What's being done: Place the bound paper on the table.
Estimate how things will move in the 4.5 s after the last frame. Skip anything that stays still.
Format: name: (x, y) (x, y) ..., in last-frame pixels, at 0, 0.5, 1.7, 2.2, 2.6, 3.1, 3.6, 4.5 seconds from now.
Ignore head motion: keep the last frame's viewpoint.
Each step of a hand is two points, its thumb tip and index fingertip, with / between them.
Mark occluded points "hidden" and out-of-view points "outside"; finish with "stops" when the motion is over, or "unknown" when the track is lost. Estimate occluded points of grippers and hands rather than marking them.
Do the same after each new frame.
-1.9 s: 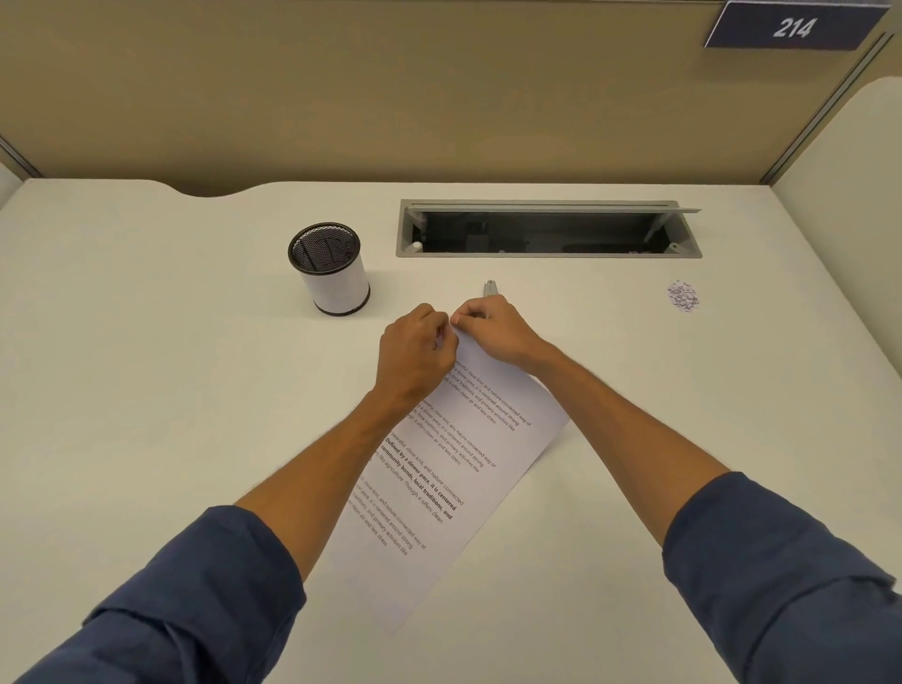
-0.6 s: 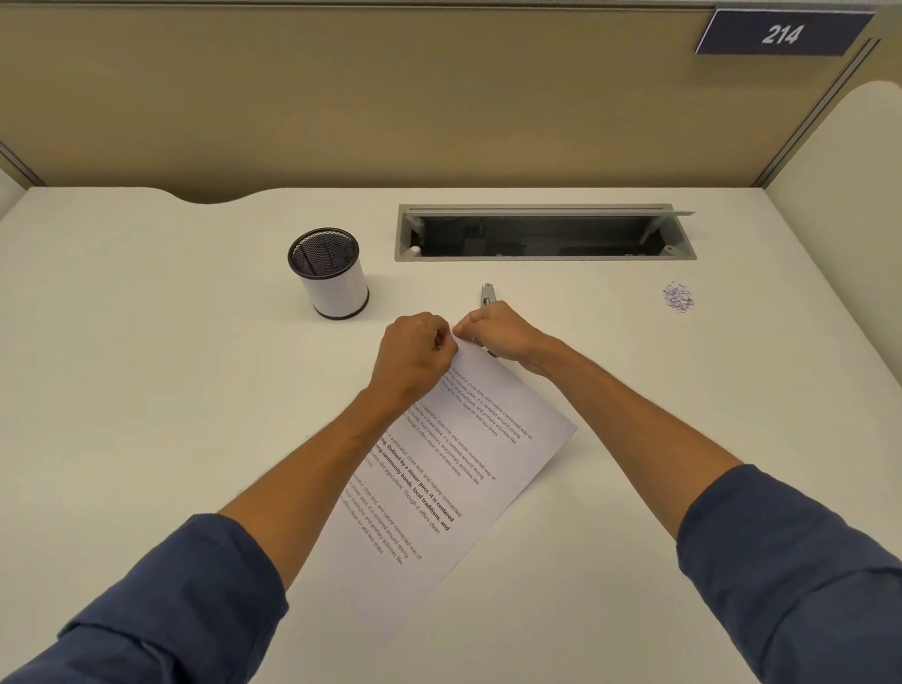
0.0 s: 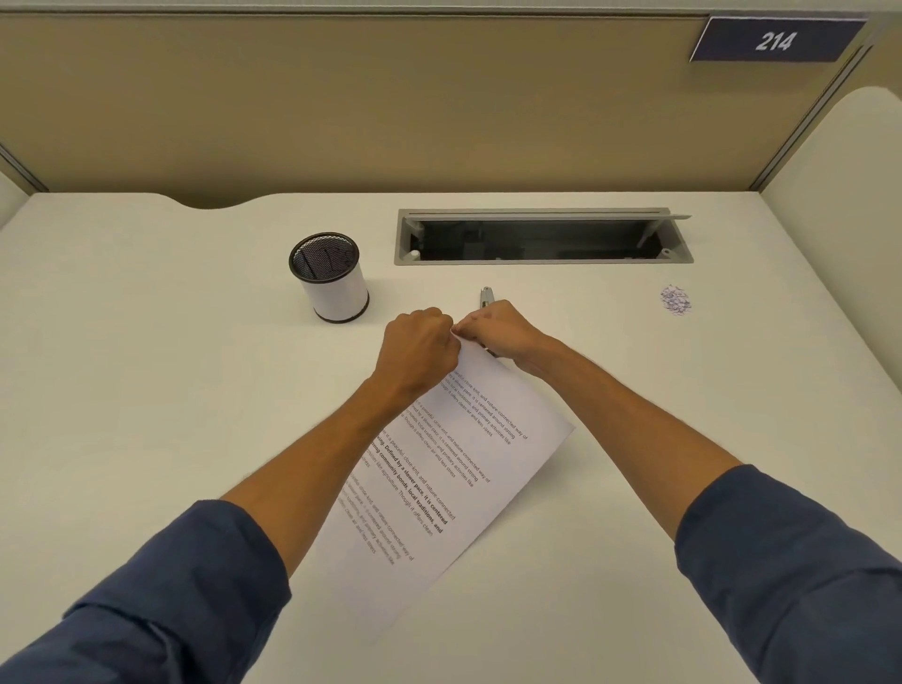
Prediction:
printed paper sheets: (426, 472) (437, 484) (426, 487) stops
left hand: (445, 332)/(435, 343) (450, 339)/(438, 350) (433, 336)/(437, 354) (458, 338)/(468, 356) (474, 346)/(482, 363) (472, 341)/(480, 359) (473, 340)/(481, 357) (456, 389)/(443, 364)
right hand: (457, 330)/(461, 350) (460, 337)/(455, 350) (457, 337)/(457, 342) (471, 342)/(464, 331) (486, 332)/(477, 329) (481, 337)/(473, 333) (481, 332)/(473, 328) (576, 317)/(572, 319)

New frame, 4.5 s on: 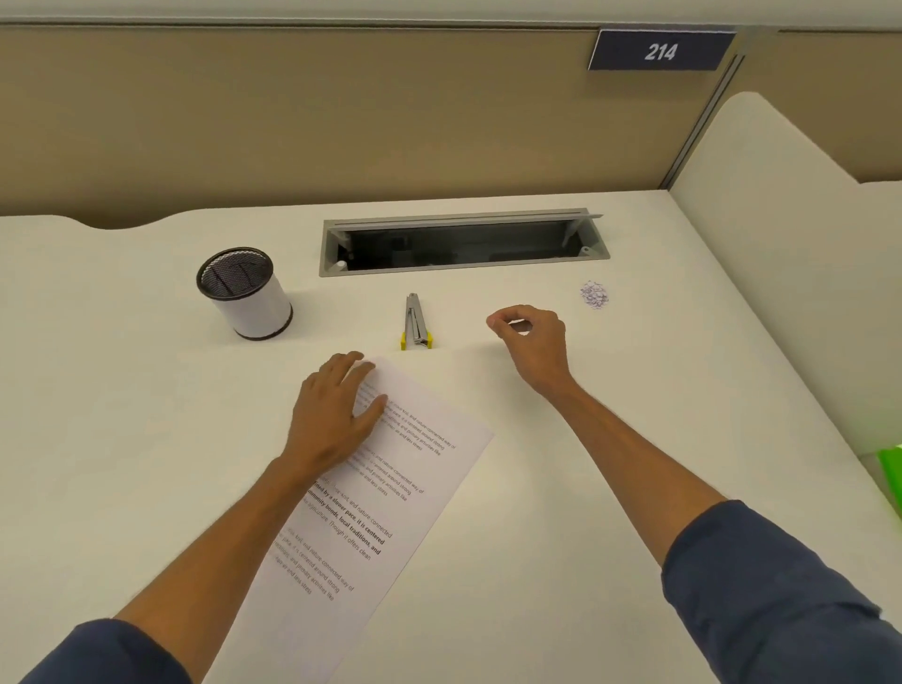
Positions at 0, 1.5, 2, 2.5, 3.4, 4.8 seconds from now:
printed paper sheets: (350, 505) (350, 505) (352, 501) (349, 506) (350, 459) (274, 355)
left hand: (381, 398)/(369, 373) (374, 397)/(346, 369) (352, 439)/(302, 418) (356, 445)/(313, 422) (303, 420)/(315, 399) (264, 370)/(272, 348)
right hand: (494, 317)/(491, 320) (547, 320)/(548, 321) (424, 443)/(452, 404) (423, 448)/(451, 407) (437, 410)/(498, 382) (445, 415)/(450, 397)

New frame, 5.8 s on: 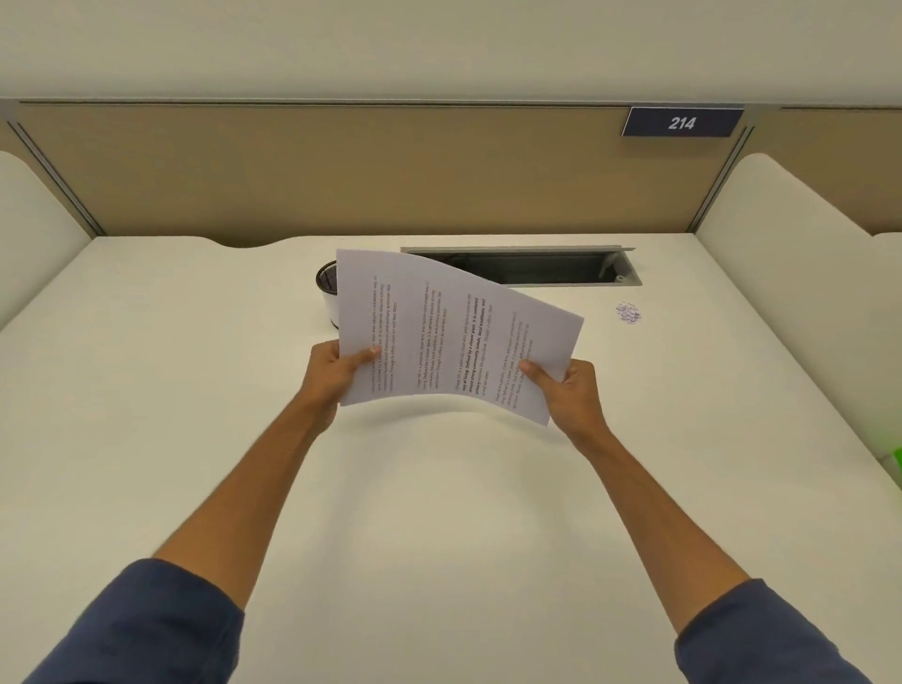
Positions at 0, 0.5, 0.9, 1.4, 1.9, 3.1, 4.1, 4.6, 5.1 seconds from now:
printed paper sheets: (451, 334) (455, 364) (450, 360) (467, 355) (470, 369) (419, 409) (421, 391) (442, 390) (451, 397)
gray and yellow stapler: (480, 316) (480, 316) hidden hidden hidden (476, 317) (512, 290) (537, 255) (517, 272)
left hand: (379, 350)/(380, 341) (385, 375)/(380, 361) (377, 336)/(383, 334) (410, 309)/(407, 309) (418, 336)/(423, 330) (381, 373)/(387, 373) (384, 353)/(392, 354) (405, 348)/(414, 344) (416, 349)/(427, 344)
right hand: (525, 363)/(525, 354) (521, 386)/(523, 375) (556, 314)/(581, 292) (483, 307)/(477, 309) (511, 342)/(506, 338) (461, 316)/(490, 331) (507, 287)/(516, 285) (571, 224)/(545, 238) (521, 229)/(480, 268)

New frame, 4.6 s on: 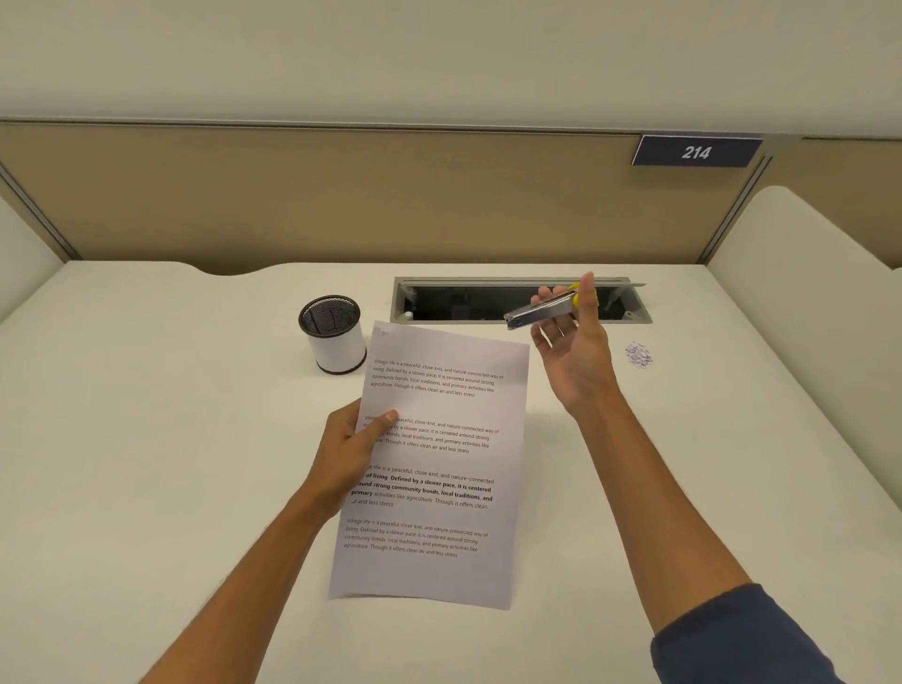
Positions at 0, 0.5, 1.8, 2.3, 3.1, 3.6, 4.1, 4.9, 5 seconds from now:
printed paper sheets: (434, 460) (444, 471) (446, 469) (444, 471) (443, 483) (448, 482) stops
gray and yellow stapler: (544, 309) (521, 329) (504, 315) (497, 309) (469, 327) (464, 338) stops
left hand: (392, 411)/(403, 404) (405, 414)/(417, 406) (415, 379)/(431, 387) (420, 382)/(433, 388) (424, 387)/(437, 394) (432, 386)/(445, 391) stops
right hand: (584, 278)/(554, 291) (527, 282)/(480, 322) (472, 284)/(489, 311) (484, 270)/(466, 317) (449, 343)/(445, 333) (441, 351)/(436, 344) (441, 351)/(433, 345) stops

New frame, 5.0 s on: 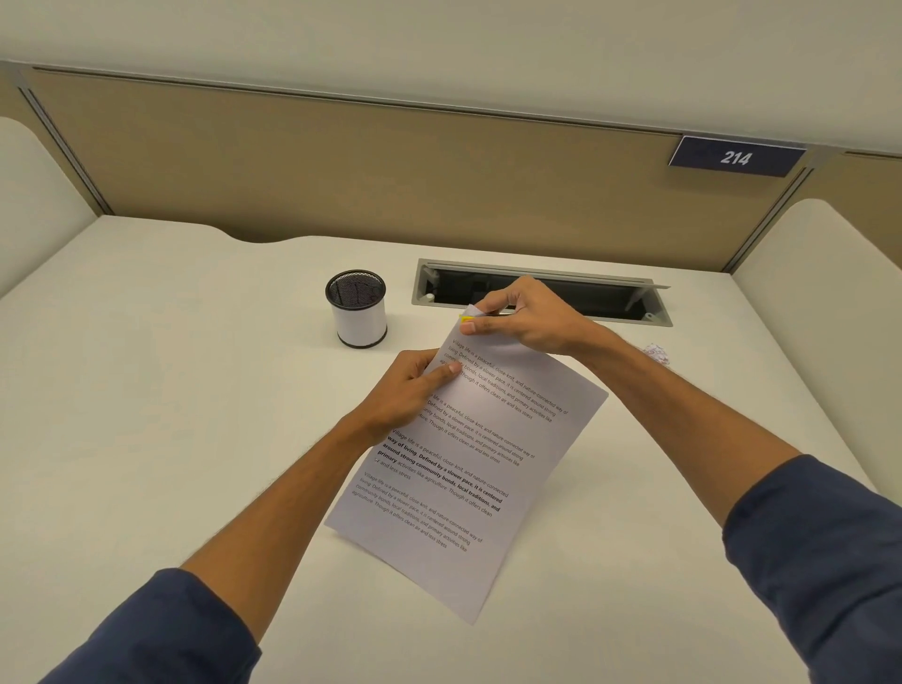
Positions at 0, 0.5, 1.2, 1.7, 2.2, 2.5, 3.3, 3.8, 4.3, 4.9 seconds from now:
printed paper sheets: (467, 457) (465, 457) (445, 475) (440, 483) (442, 475) (444, 472) (472, 463) (510, 447) (491, 488) (492, 449)
gray and yellow stapler: (490, 315) (484, 316) (505, 318) (490, 347) stops
left hand: (460, 362)/(471, 371) (455, 363)/(468, 370) (418, 388)/(430, 396) (410, 401)/(425, 407) (410, 395)/(423, 401) (411, 392)/(424, 399) (437, 374)/(460, 387) (534, 458)/(499, 349) (394, 350)/(425, 339) (365, 387)/(372, 386)
right hand: (464, 325)/(460, 325) (458, 327)/(456, 318) (483, 290)/(509, 307) (470, 320)/(501, 327) (465, 328)/(499, 330) (484, 307)/(503, 318) (439, 375)/(459, 347) (535, 369)/(525, 359) (617, 389)/(585, 363) (635, 372)/(606, 335)

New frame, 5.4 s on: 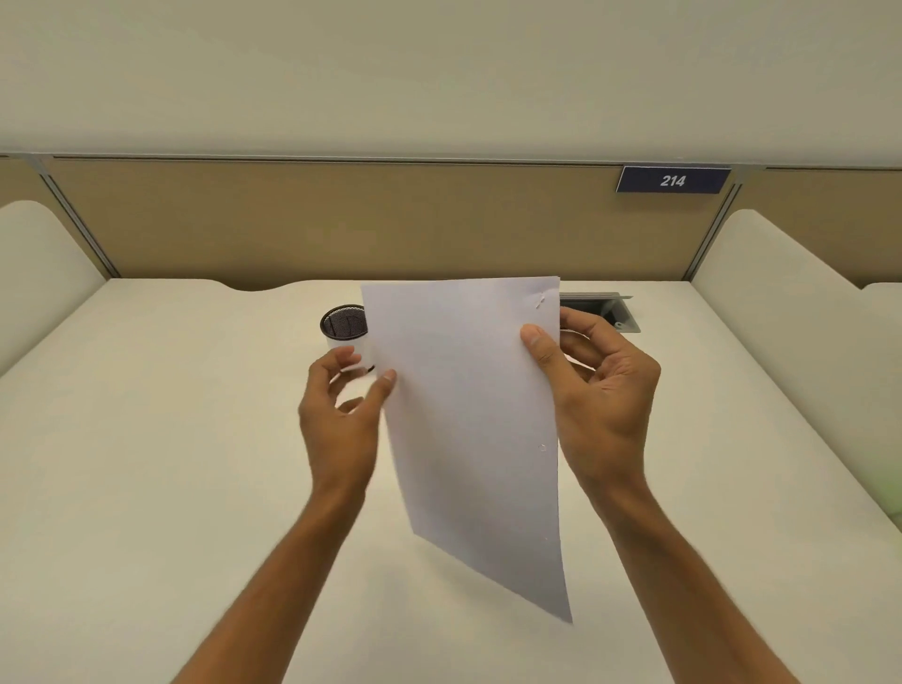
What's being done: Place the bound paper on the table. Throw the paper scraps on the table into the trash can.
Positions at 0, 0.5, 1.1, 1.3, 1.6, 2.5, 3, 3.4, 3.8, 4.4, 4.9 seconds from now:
printed paper sheets: (472, 430) (489, 439) (459, 420) (443, 417) (392, 416) (233, 442) (218, 446) (207, 442) stops
left hand: (387, 374)/(358, 353) (547, 459)/(468, 360) (403, 384)/(422, 377) (377, 372)/(393, 371) (328, 419)/(327, 397) (183, 440)/(176, 417) (205, 444)/(190, 431) (199, 440)/(183, 425) (199, 433)/(185, 419) (384, 472)/(376, 449) (444, 455)/(428, 426)
right hand: (529, 329)/(538, 313) (464, 334)/(483, 330) (514, 378)/(522, 356) (506, 403)/(495, 387) (452, 404)/(443, 393) (287, 444)/(300, 402) (269, 449)/(280, 427) (260, 443)/(273, 422) (281, 441)/(289, 421) (474, 426)/(472, 424) (603, 386)/(605, 378)

